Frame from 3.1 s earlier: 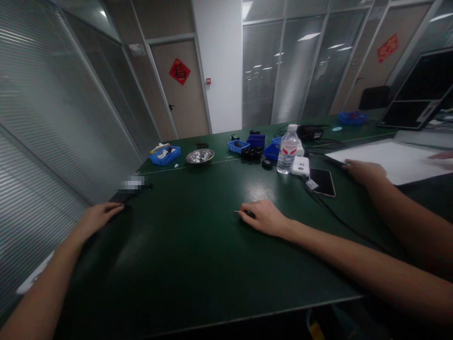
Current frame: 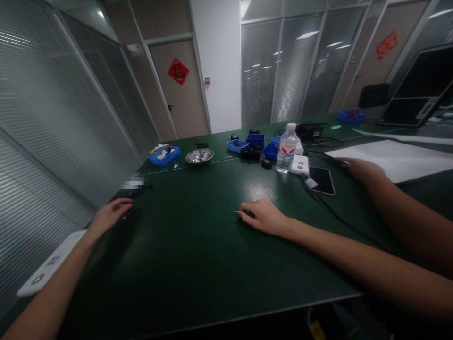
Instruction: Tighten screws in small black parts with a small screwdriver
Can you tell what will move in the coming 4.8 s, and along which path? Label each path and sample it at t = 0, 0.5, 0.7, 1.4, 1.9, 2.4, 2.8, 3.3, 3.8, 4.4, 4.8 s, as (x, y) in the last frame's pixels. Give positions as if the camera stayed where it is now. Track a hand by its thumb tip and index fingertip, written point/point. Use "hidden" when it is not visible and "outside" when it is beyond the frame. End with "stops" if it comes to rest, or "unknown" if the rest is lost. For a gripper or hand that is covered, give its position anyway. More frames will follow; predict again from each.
left hand: (132, 205)/(131, 203) (130, 207)/(129, 207) (129, 206)/(128, 206) (128, 212)/(127, 210) (127, 212)/(127, 209) (127, 210)/(125, 209) (129, 210)/(127, 209) (132, 209)/(129, 208) (129, 209)/(129, 208) (131, 208)/(135, 205) (133, 207)/(136, 204)

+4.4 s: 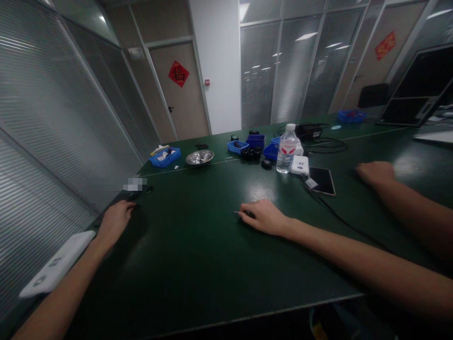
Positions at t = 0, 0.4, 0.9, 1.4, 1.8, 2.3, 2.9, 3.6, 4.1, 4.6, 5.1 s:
small screwdriver: (246, 212) (246, 212) (246, 212) (246, 213) (246, 213) (244, 221) (244, 221) (242, 224) (242, 226) stops
small black plastic part: (135, 205) (136, 204) (137, 204) (191, 213) (227, 223) (225, 223) (224, 223) (224, 226) (224, 228) stops
left hand: (133, 209)/(136, 206) (134, 208)/(137, 205) (134, 208)/(137, 206) (187, 216)/(193, 214) (221, 227)/(231, 223) (222, 227)/(227, 218) (222, 227)/(227, 220) (223, 231)/(229, 225) (226, 235)/(231, 228) stops
right hand: (241, 216)/(242, 217) (241, 216)/(242, 217) (242, 216)/(243, 217) (241, 216)/(242, 217) (241, 216)/(242, 217) (240, 225)/(241, 224) (240, 226)/(240, 223) (240, 228)/(241, 227) (239, 230)/(240, 229) stops

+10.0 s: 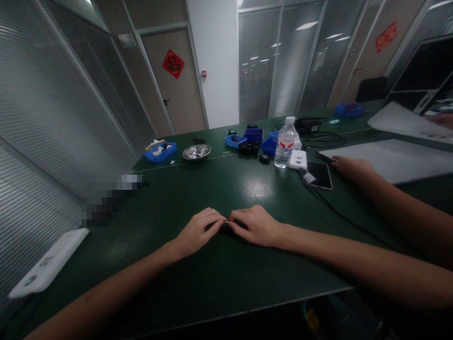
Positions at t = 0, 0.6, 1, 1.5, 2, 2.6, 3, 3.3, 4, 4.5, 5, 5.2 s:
small screwdriver: (238, 223) (240, 214) stops
small black plastic part: (224, 226) (225, 231) (225, 231) (225, 231) (225, 228) (183, 196) (129, 192) (126, 192) (124, 190) stops
left hand: (223, 224)/(229, 225) (219, 219)/(224, 219) (215, 213)/(218, 211) (216, 216)/(218, 211) (226, 231)/(230, 228) (180, 200)/(181, 194) (124, 194)/(125, 191) (123, 196)/(124, 189) unknown
right hand: (232, 226)/(233, 226) (236, 216)/(237, 217) stops

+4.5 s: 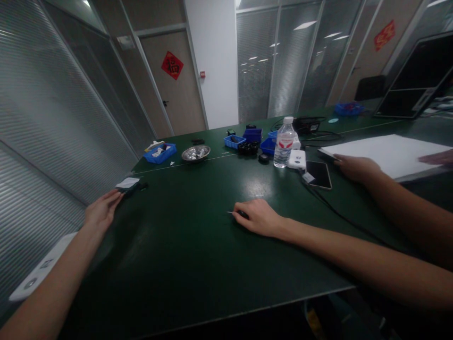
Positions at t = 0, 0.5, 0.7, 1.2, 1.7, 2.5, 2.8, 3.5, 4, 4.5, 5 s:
small screwdriver: (240, 213) (240, 214) (240, 214) (240, 214) (240, 214) (240, 214) (239, 213) (240, 214) (239, 222) (236, 225) (235, 223)
small black plastic part: (122, 191) (121, 190) (121, 190) (121, 190) (122, 191) (122, 191) (143, 190) (223, 226) stops
left hand: (119, 196)/(118, 192) (118, 193)/(116, 191) (119, 194)/(118, 191) (119, 194)/(117, 191) (120, 195)/(119, 191) (121, 195)/(120, 193) (144, 193)/(141, 189) (220, 230)/(225, 225) (220, 230)/(225, 225) (221, 230)/(226, 224) (220, 230)/(227, 221)
right hand: (235, 216)/(236, 216) (235, 215)/(236, 216) (235, 215)/(236, 216) (235, 215)/(236, 215) (235, 215)/(236, 216) (235, 215)/(236, 216) (235, 216)/(237, 216) (235, 217)/(237, 217) (235, 226)/(237, 226) (234, 228)/(237, 227) (232, 226)/(234, 225)

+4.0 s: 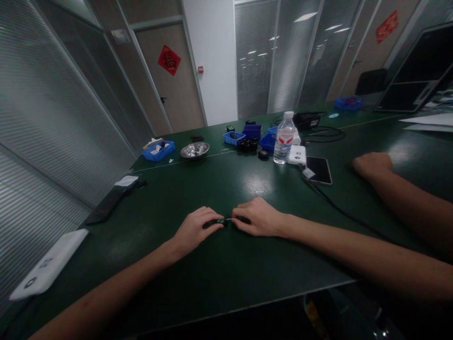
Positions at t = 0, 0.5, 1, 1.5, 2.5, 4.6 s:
small screwdriver: (239, 219) (236, 222) (235, 220) (235, 218) (241, 208) (242, 208)
small black plastic part: (222, 222) (223, 223) (223, 222) (223, 220) (222, 224) (132, 204)
left hand: (220, 227)/(225, 222) (221, 227)/(226, 221) (220, 227)/(227, 218) (220, 225)/(227, 216) (208, 210)/(210, 204) (131, 205)/(129, 205)
right hand: (236, 223)/(237, 223) (234, 225)/(237, 224) (232, 223)/(234, 222) (232, 221)/(233, 220) (238, 209)/(239, 211) (238, 210)/(238, 212)

